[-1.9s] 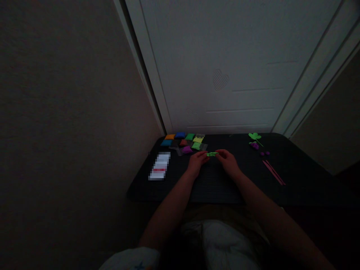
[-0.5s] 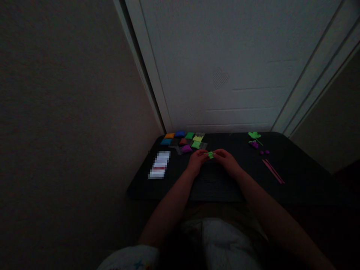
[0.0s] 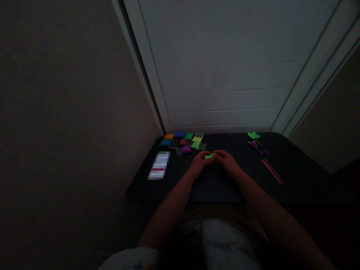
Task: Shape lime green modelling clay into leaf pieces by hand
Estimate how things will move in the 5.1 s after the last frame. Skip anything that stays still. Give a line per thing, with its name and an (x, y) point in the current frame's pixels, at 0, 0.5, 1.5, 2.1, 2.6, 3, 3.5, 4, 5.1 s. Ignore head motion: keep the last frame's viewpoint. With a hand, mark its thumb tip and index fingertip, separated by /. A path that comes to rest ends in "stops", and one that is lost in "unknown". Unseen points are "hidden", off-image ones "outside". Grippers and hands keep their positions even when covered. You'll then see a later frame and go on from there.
small piece of lime green clay: (210, 156) (210, 155) (203, 158) (203, 160) (202, 161) (202, 159) (202, 156) (198, 157) (220, 158)
left hand: (213, 159)/(211, 154) (209, 156)/(209, 154) (205, 153)/(206, 152) (206, 153)/(205, 150) (205, 154)/(205, 149) (197, 149)/(202, 153) (202, 151)/(205, 152) (196, 147)/(201, 156) (197, 148)/(208, 150)
right hand: (215, 156)/(213, 152) (214, 157)/(213, 153) (215, 156)/(214, 156) (215, 157)/(214, 156) (215, 156)/(214, 156) (216, 156)/(214, 156) (216, 156)/(214, 156) (214, 158)/(211, 155) (223, 151)/(219, 162)

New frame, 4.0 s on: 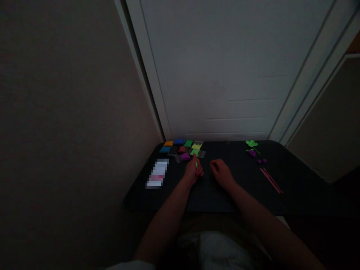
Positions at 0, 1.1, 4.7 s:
small piece of lime green clay: (197, 165) (218, 166) hidden
left hand: (195, 155)/(201, 164) (196, 155)/(207, 158) (203, 160)/(208, 152)
right hand: (213, 166)/(210, 163) (221, 159)/(218, 170) (202, 163)/(199, 148)

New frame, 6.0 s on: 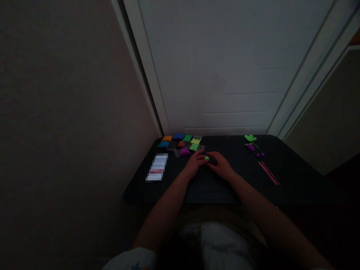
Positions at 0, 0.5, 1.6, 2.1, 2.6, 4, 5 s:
left hand: (207, 160)/(204, 150) (208, 161)/(206, 152) (207, 161)/(205, 153) (208, 160)/(206, 153) (209, 162)/(207, 154) (208, 161)/(209, 160) (204, 157)/(205, 157)

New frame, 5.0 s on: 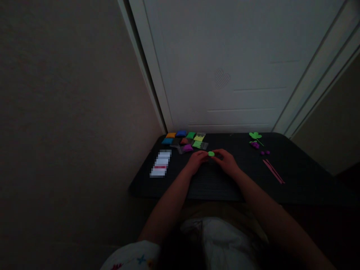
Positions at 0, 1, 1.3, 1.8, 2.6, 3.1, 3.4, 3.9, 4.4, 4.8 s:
left hand: (207, 154)/(209, 154) (212, 157)/(213, 156) (212, 158)/(213, 157) (211, 156)/(212, 155) (211, 157)/(211, 156) (211, 157)/(212, 156) (212, 158)/(212, 158) stops

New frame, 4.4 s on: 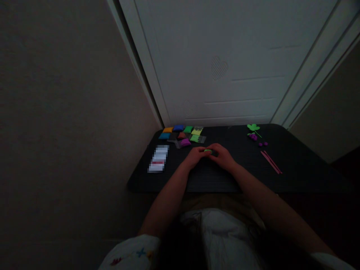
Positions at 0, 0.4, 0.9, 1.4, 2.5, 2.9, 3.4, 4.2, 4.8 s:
right hand: (209, 155)/(206, 150) (209, 156)/(206, 150) (210, 155)/(206, 149) (213, 150)/(210, 145) stops

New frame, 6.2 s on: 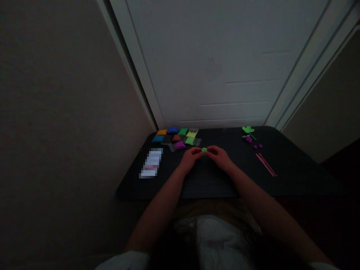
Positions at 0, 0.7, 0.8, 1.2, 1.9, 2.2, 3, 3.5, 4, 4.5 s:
small piece of lime green clay: (204, 151) (205, 151) (205, 151) (205, 152) (206, 157) (206, 157) (206, 157) (206, 158) (206, 153) (204, 153)
left hand: (203, 153)/(204, 150) (203, 154)/(204, 151) (203, 153)/(204, 151) (203, 153)/(204, 151) (192, 153)/(189, 147) (189, 150)/(187, 145) (190, 151)/(188, 146) (190, 151)/(188, 146) (202, 154)/(202, 154) (202, 154)/(202, 154)
right hand: (206, 153)/(205, 151) (207, 152)/(205, 149) (207, 152)/(205, 150) (207, 153)/(205, 151) (207, 156)/(206, 152) (208, 155)/(206, 150) (208, 154)/(206, 150) (205, 161)/(204, 152) (208, 157)/(204, 144) (205, 158)/(203, 151)

